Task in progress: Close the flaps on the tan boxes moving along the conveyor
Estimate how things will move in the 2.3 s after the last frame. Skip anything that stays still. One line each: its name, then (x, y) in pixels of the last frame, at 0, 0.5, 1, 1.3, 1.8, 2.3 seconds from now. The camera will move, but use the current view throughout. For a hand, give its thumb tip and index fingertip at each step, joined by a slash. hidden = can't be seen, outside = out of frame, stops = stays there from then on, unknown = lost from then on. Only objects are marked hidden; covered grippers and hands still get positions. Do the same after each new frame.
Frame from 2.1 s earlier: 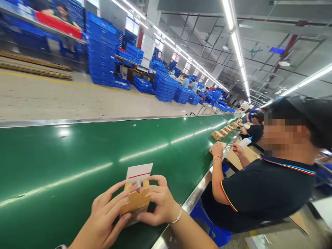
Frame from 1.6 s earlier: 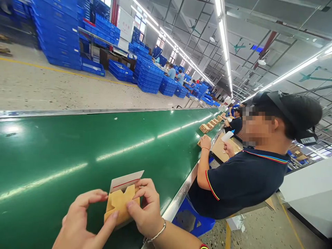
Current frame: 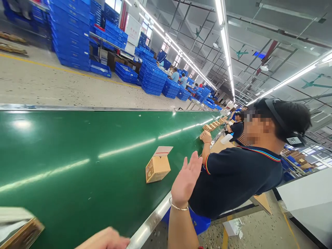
tan cardboard box: (18, 232) (18, 232) (18, 232) (18, 232) (119, 171) (124, 171)
left hand: (166, 210)/(168, 197) (196, 181)/(186, 156) unknown
right hand: (195, 178)/(201, 154) (205, 179)/(188, 153) (182, 170)/(156, 153) (120, 189)/(123, 169) (115, 187)/(121, 166) (129, 169)/(134, 168)

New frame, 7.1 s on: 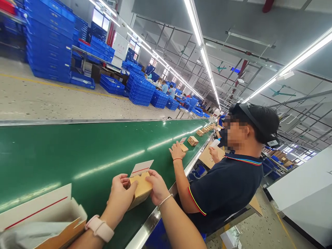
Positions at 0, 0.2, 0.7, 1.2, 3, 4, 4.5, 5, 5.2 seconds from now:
tan cardboard box: (140, 187) (142, 185) (187, 166) stops
tan cardboard box: (41, 228) (41, 228) (41, 228) (108, 197) (169, 153) stops
tan cardboard box: hidden hidden hidden hidden outside (79, 203) (104, 188) (116, 183) (130, 176)
left hand: (133, 179)/(126, 177) (140, 177)/(136, 173) (148, 225)/(153, 200) (110, 207)/(118, 190) unknown
right hand: (144, 180)/(144, 172) (147, 178)/(148, 170) (158, 170)/(164, 163) (112, 210)/(110, 192) outside/(105, 213) (80, 201)/(87, 183) (100, 183)/(101, 178) (115, 172)/(117, 168) (118, 179)/(127, 164)

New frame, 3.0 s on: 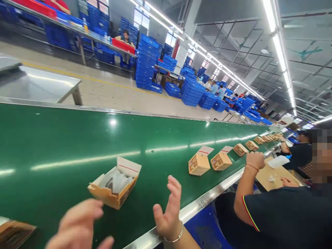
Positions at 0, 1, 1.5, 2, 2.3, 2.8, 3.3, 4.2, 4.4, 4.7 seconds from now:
tan cardboard box: (115, 187) (154, 170) (166, 167) (173, 167) (184, 165) stops
tan cardboard box: (13, 235) (13, 235) (13, 235) (13, 235) (13, 235) (142, 186) (154, 184) (175, 173) (179, 172) (179, 172)
tan cardboard box: hidden outside outside outside outside outside outside outside outside (123, 173)
right hand: (159, 204)/(169, 184) (155, 169)/(158, 159) (163, 162)/(164, 160) (172, 159)/(173, 156) (176, 165)/(182, 155) (127, 203)/(132, 191) (151, 185)/(161, 170) (179, 165)/(181, 160) (187, 165)/(199, 157) (127, 190)/(132, 163)

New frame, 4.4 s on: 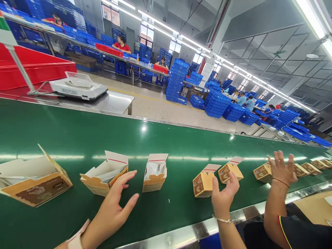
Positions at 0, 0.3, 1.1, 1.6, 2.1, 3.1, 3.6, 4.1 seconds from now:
tan cardboard box: (155, 176) (164, 173) (181, 174) (188, 171) (244, 168) stops
tan cardboard box: (105, 178) (105, 178) (105, 178) (105, 178) (162, 174) (182, 174) (196, 169) (196, 169)
tan cardboard box: (34, 181) (34, 181) (34, 181) (34, 181) (34, 181) (34, 181) (34, 181) (168, 167)
left hand: (135, 190)/(136, 174) (158, 180)/(160, 164) (171, 172)/(176, 167) (184, 183)/(187, 171) (153, 184)/(153, 166) (177, 169)/(175, 164) (144, 191)/(141, 180) (162, 172)/(165, 170)
right hand: (212, 179)/(225, 173) (160, 190)/(165, 166) (177, 168)/(181, 163) (185, 168)/(186, 163) (159, 188)/(167, 166) (183, 171)/(184, 165) (161, 200)/(167, 181) (159, 186)/(159, 175)

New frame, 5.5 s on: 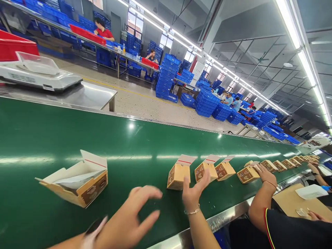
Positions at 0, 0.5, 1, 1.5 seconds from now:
tan cardboard box: (78, 183) (108, 183) (127, 180) (141, 180)
left hand: (162, 201)/(164, 187) (98, 185)/(107, 175) (124, 174)/(118, 168) (144, 167)/(141, 165)
right hand: (184, 178)/(199, 169) (100, 202)/(110, 171) unknown

